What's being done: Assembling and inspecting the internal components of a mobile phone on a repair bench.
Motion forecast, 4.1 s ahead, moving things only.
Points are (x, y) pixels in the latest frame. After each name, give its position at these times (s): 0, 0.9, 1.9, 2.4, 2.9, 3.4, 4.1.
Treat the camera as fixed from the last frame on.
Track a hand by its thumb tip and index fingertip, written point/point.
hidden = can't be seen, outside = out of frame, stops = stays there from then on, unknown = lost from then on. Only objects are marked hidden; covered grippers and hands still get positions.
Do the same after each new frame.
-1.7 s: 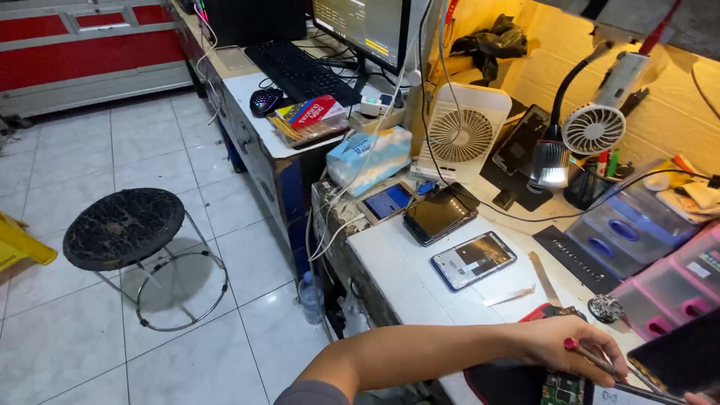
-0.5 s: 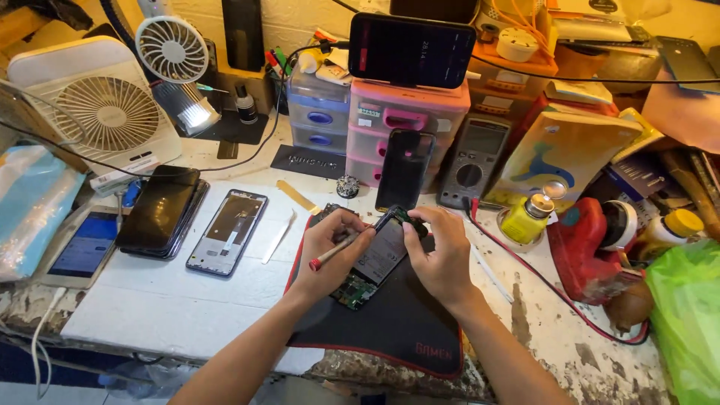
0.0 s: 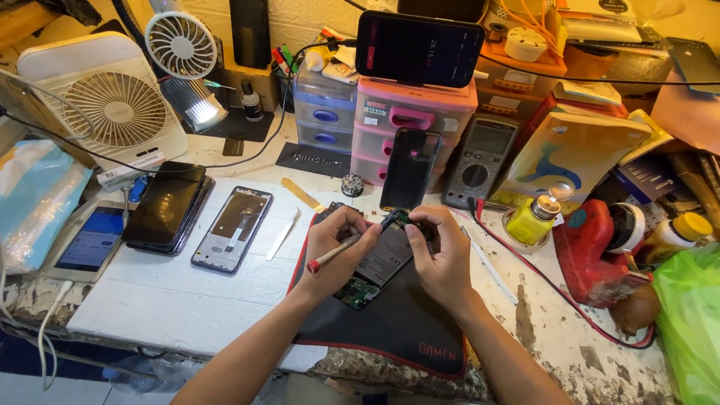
precision screwdriver with red cap: (336, 251) (327, 244) (325, 244) (330, 246) (292, 235) (190, 187) (276, 186)
left hand: (382, 227)/(369, 234) (373, 215)/(356, 234) (373, 215)/(356, 233) (378, 214)/(359, 234) (310, 194)/(307, 208) (187, 165)/(226, 169) (284, 184)/(293, 175)
right hand: (411, 225)/(412, 215) (401, 227)/(404, 224) (395, 227)/(395, 224) (393, 222)/(389, 219) (404, 224)/(402, 220) (412, 221)/(412, 217) (410, 223)/(410, 220)

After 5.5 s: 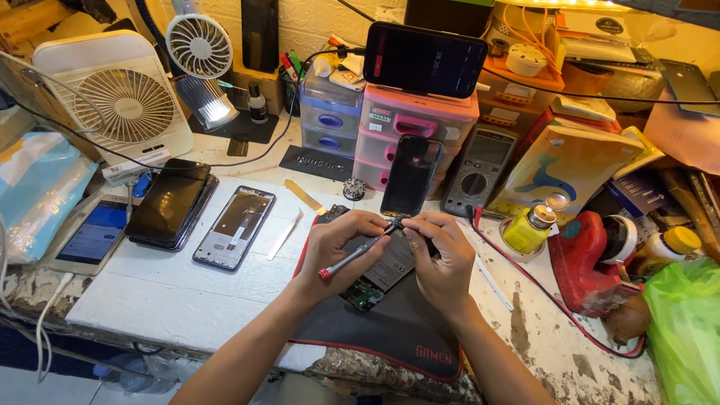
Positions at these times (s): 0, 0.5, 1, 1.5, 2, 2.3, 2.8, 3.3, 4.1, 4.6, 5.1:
precision screwdriver with red cap: (350, 256) (348, 246) (350, 252) (351, 252) (344, 253) (332, 241) (340, 244) (342, 241) (336, 243) (330, 241) (329, 234)
left hand: (388, 239)/(384, 237) (387, 232)/(383, 230) (391, 234)/(386, 230) (390, 235)/(384, 229) (385, 235)/(380, 231) (370, 224)/(377, 225) (388, 233)/(384, 230) (388, 229)/(385, 230) (380, 226)/(377, 236) (379, 223)/(370, 240) (371, 216)/(374, 245)
right hand: (409, 225)/(406, 220) (410, 226)/(405, 222) (406, 230)/(401, 224) (404, 232)/(396, 226) (406, 228)/(404, 220) (408, 229)/(407, 220) (406, 231)/(406, 224) (404, 233)/(405, 227) (393, 236)/(390, 231) (386, 237)/(384, 233) (407, 227)/(408, 221)

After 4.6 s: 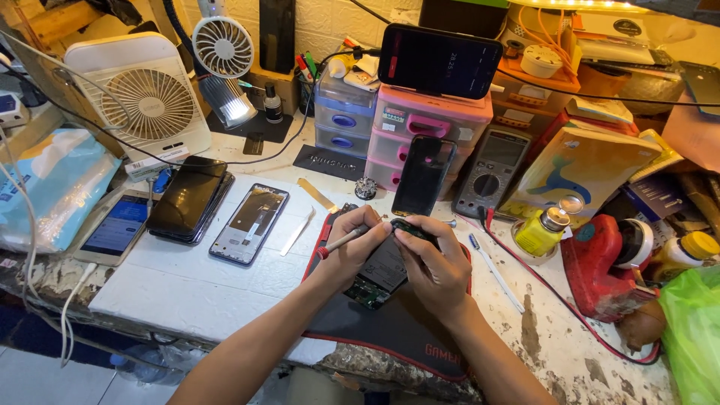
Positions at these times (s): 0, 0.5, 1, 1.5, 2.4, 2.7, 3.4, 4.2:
opened phone with exposed battery and green circuit boards: (384, 266) (392, 260) (406, 256) (406, 259) (394, 264) (392, 267) (372, 282) (380, 246)
precision screwdriver with red cap: (344, 240) (343, 232) (357, 245) (353, 244) (347, 239) (350, 240) (394, 230) (63, 240)
left hand: (392, 223)/(383, 239) (385, 216)/(388, 245) (390, 260)/(400, 238) (391, 259)/(400, 241) (396, 235)/(381, 251) (399, 228)/(381, 253) (412, 262)/(375, 255) (76, 224)/(73, 227)
right hand: (399, 237)/(397, 233) (420, 227)/(421, 221) (432, 218)/(433, 215) (432, 219)/(433, 215) (419, 230)/(421, 223) (416, 233)/(417, 225) (413, 262)/(402, 261) (415, 247)/(409, 246)

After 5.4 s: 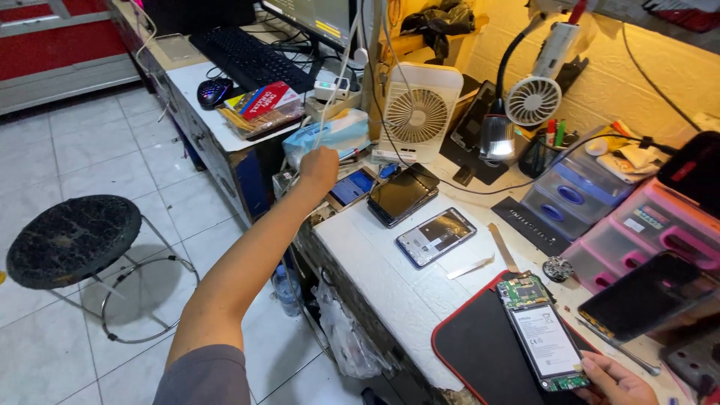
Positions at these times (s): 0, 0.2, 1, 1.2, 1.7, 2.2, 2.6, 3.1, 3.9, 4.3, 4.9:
opened phone with exposed battery and green circuit boards: (542, 332) (540, 333) (545, 335) (546, 333) (544, 333) (541, 329) (549, 331) (676, 313) (631, 278) (624, 276) (626, 285)
left hand: (325, 169)/(328, 170) (324, 164)/(327, 168) (330, 167)/(331, 172) (330, 167)/(331, 171) (330, 167)/(329, 170) (339, 167)/(342, 173) (520, 280)/(484, 281) (658, 337)/(661, 319) (605, 303)/(616, 284) (605, 301)/(612, 280) (606, 318)/(615, 290)
right hand: (582, 359)/(576, 354) (584, 359)/(576, 355) (585, 360)/(579, 356) (585, 360)/(580, 355) (587, 359)/(579, 355) (587, 356)/(575, 353) (595, 362)/(585, 355) (680, 366)/(681, 357) (671, 338)/(647, 321) (645, 346)/(634, 327) (635, 348)/(625, 330)

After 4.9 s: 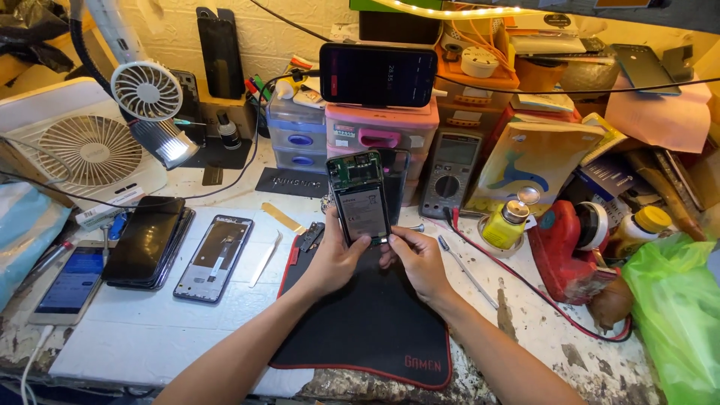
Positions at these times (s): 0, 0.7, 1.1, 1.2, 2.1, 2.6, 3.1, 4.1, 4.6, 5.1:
opened phone with exposed battery and green circuit boards: (360, 199) (358, 201) (357, 201) (356, 199) (354, 204) (352, 201) (350, 200) (352, 199) (335, 212) (334, 213)
left hand: (363, 235)/(354, 210) (373, 246)/(351, 212) (373, 248)/(352, 209) (374, 249)/(352, 208) (376, 252)/(351, 211) (373, 251)/(349, 209) (371, 248)/(347, 206) (375, 246)/(349, 207) (368, 231)/(335, 204) (362, 224)/(335, 202)
right hand: (393, 238)/(382, 229) (389, 244)/(378, 235) (387, 245)/(377, 241) (386, 245)/(377, 243) (386, 242)/(378, 236) (385, 244)/(377, 235) (384, 244)/(378, 233) (387, 244)/(380, 238) (373, 252)/(366, 248) (367, 257)/(363, 256)

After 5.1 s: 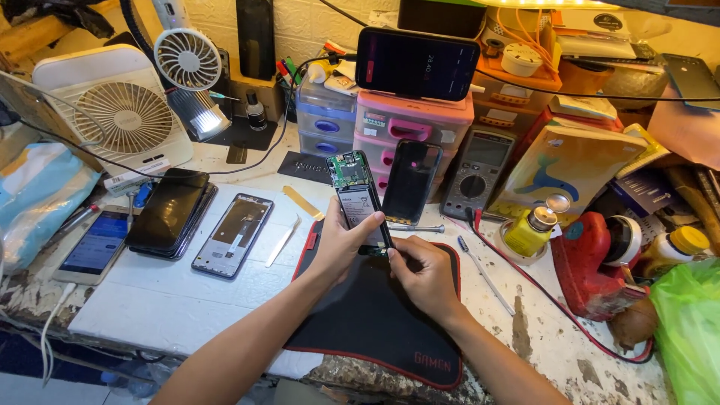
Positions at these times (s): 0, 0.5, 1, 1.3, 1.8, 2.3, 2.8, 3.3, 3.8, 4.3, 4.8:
opened phone with exposed battery and green circuit boards: (360, 202) (387, 222) (395, 227) (394, 227) (390, 229) (389, 228) (398, 226) (398, 225) (398, 226) (390, 229) (386, 227)
left hand: (388, 216)/(361, 192) (409, 245)/(376, 214) (413, 251)/(385, 219) (410, 251)/(382, 217) (405, 250)/(379, 214) (406, 252)/(377, 211) (410, 256)/(381, 210) (408, 257)/(381, 211) (410, 258)/(381, 211) (407, 254)/(375, 210) (402, 247)/(373, 211)
right hand: (390, 250)/(386, 248) (420, 230)/(405, 229) (418, 227)/(408, 228) (412, 234)/(408, 225) (409, 242)/(407, 221) (409, 242)/(405, 221) (426, 230)/(411, 243) (427, 229)/(413, 248) (421, 231)/(410, 232) (409, 238)/(404, 226) (404, 242)/(403, 221)

